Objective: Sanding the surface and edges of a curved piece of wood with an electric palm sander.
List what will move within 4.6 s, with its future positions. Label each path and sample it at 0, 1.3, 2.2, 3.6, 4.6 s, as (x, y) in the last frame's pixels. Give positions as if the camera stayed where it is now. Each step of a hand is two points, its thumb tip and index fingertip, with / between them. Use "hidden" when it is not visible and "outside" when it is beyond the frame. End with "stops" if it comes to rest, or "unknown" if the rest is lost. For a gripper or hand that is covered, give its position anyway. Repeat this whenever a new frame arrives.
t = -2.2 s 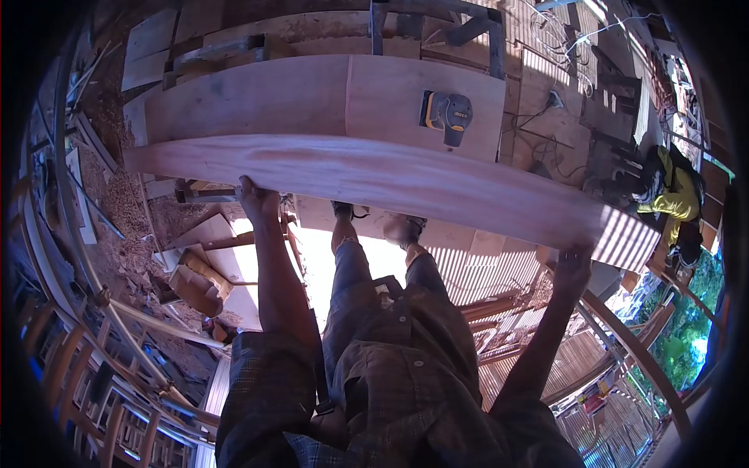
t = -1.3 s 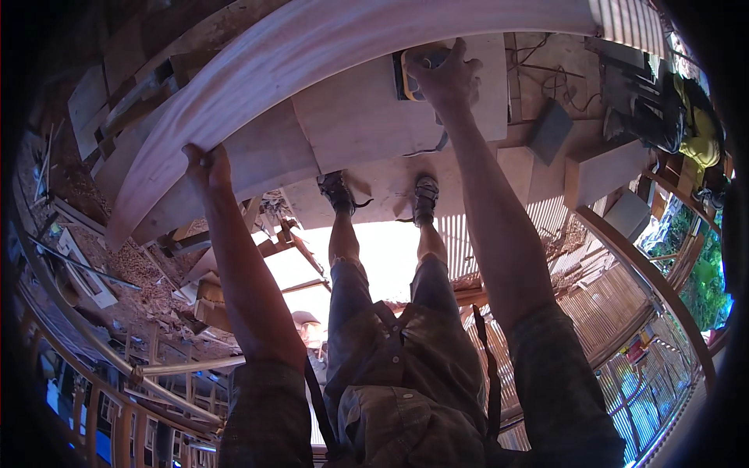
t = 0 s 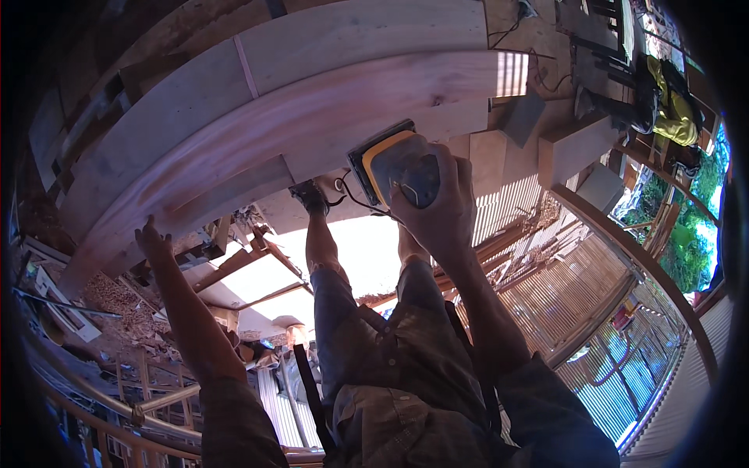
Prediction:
long curved wooden plank: (293, 122) (217, 146) stops
grey and yellow electric palm sander: (396, 167) (361, 123) (352, 129) (342, 130) outside
left hand: (153, 217)/(150, 219) (241, 223)/(227, 215) (332, 321)/(351, 320) (353, 155)/(330, 117) (389, 458)/(373, 463)
right hand: (401, 190)/(431, 145) (189, 366)/(179, 296) (330, 165)/(368, 96) (340, 157)/(374, 95) (379, 442)/outside

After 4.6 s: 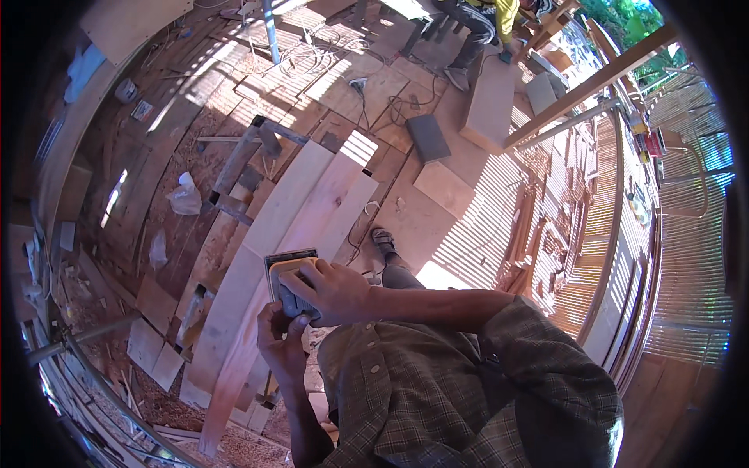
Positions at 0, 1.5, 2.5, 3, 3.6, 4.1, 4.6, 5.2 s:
long curved wooden plank: (264, 292) (264, 292) (264, 292) (264, 292) (264, 292) (264, 292) (293, 264) (292, 264)
grey and yellow electric palm sander: (295, 284) (249, 348) (268, 345) (263, 347) (282, 343) (306, 276) (331, 212) (322, 199)
left hand: (306, 316)/(281, 302) (310, 351)/(270, 341) (313, 352)/(280, 340) (311, 355)/(278, 345) (303, 360)/(271, 352) (265, 333)/(259, 329) (260, 287)/(249, 290) (258, 285)/(242, 288)
right hand: (309, 317)/(284, 273) (299, 334)/(264, 309) (312, 344)/(274, 317) (311, 340)/(269, 317) (315, 346)/(278, 321) (334, 284)/(316, 245) (343, 215)/(343, 186) (335, 204)/(338, 178)

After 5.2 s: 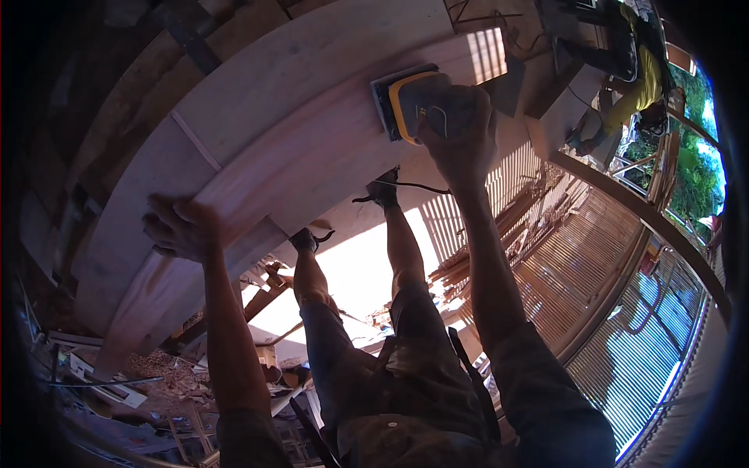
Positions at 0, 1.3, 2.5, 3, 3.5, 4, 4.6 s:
long curved wooden plank: (258, 170) (257, 182) (254, 181) stops
grey and yellow electric palm sander: (419, 105) (483, 72) (446, 35) (416, 66) (358, 98) (352, 105) (416, 89)
right hand: (423, 122)/(469, 87) (509, 67)/(535, 70) (455, 32)/(497, 29) (425, 69)/(478, 56) (372, 103)/(426, 62) (359, 118)/(405, 66) (418, 103)/(461, 67)

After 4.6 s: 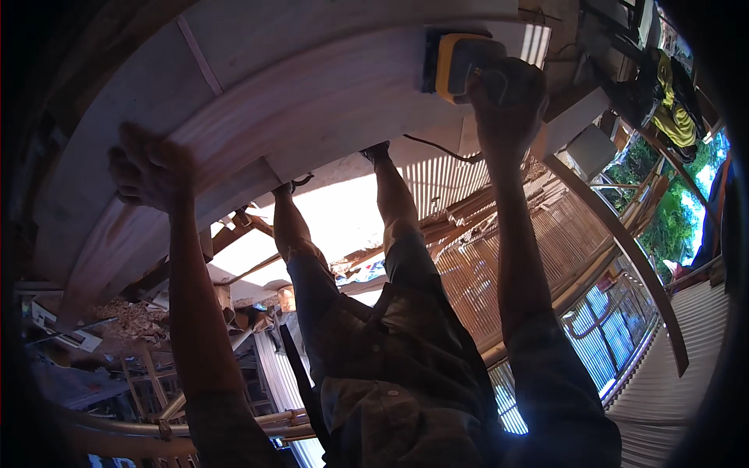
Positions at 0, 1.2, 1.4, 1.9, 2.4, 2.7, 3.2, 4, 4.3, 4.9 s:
long curved wooden plank: (246, 115) (239, 118) (247, 113) (239, 119) (238, 119) (243, 116) (234, 117) (239, 111) (218, 121) (224, 116)
grey and yellow electric palm sander: (466, 67) (423, 82) (511, 75) (536, 67) (501, 53) (537, 59) (536, 36) (512, 60) (487, 68) (519, 52)
left hand: (154, 144)/(124, 128) (149, 149)/(112, 143) (149, 147)/(112, 140) (151, 148)/(116, 140) (146, 152)/(110, 145) (147, 149)/(112, 142) (141, 156)/(105, 152) (177, 132)/(137, 151) (151, 154)/(118, 170) (144, 158)/(116, 173)
right hand: (464, 81)/(520, 64) (429, 111)/(494, 76) (511, 85)/(551, 80) (545, 78)/(574, 75) (528, 63)/(566, 66) (552, 70)/(574, 75) (548, 48)/(577, 44) (520, 69)/(562, 66) (491, 79)/(548, 69) (520, 61)/(572, 67)

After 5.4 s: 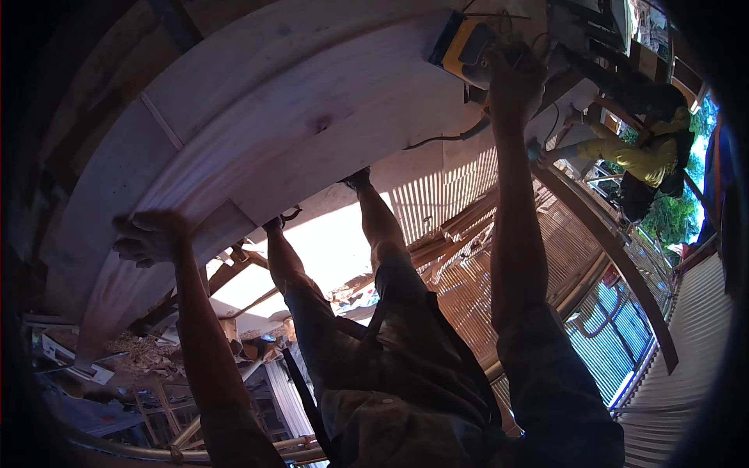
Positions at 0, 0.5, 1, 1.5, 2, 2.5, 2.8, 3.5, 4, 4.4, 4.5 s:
long curved wooden plank: (211, 161) (213, 161) (213, 160) (215, 159) (216, 159) (215, 160) (217, 164) (218, 167) (221, 151) (220, 177) (228, 172)
grey and yellow electric palm sander: (468, 49) (450, 65) (439, 68) (390, 85) (393, 97) (430, 58) (235, 133) (278, 135) (401, 65) (416, 89) (410, 88)
left hand: (136, 213)/(116, 222) (136, 213)/(118, 221) (136, 214)/(115, 225) (136, 216)/(116, 226) (135, 218)/(116, 226) (137, 217)/(117, 228) (136, 219)/(117, 228) (136, 221)/(117, 228) (134, 255)/(110, 253) (187, 203)/(152, 204) (211, 181)/(172, 181)
right hand: (477, 59)/(528, 61) (467, 74)/(517, 74) (448, 78)/(505, 71) (396, 94)/(464, 73) (401, 108)/(463, 78) (447, 62)/(500, 58) (249, 145)/(293, 79) (288, 149)/(339, 93) (413, 75)/(466, 49) (430, 98)/(470, 69) (424, 98)/(464, 68)

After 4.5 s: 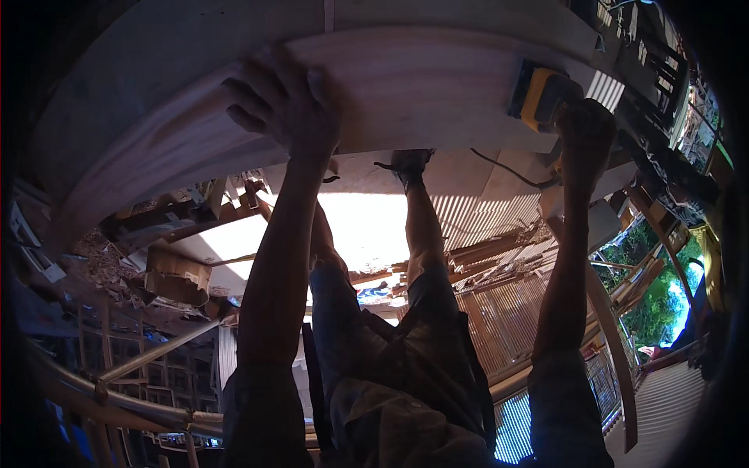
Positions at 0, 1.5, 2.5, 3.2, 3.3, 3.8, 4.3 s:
long curved wooden plank: (345, 73) (324, 80) (266, 111) (329, 75) (331, 75) (323, 72) hidden
grey and yellow electric palm sander: (544, 97) (401, 82) hidden (513, 78) (486, 83) (471, 80) (579, 90)
left hand: (319, 72)/(272, 47) (162, 108)/(137, 100) (163, 98)/(132, 96) (169, 102)/(141, 95) (170, 104)/(141, 95) (162, 116)/(144, 88) unknown
right hand: (557, 111)/(590, 104) (407, 109)/(489, 75) unknown

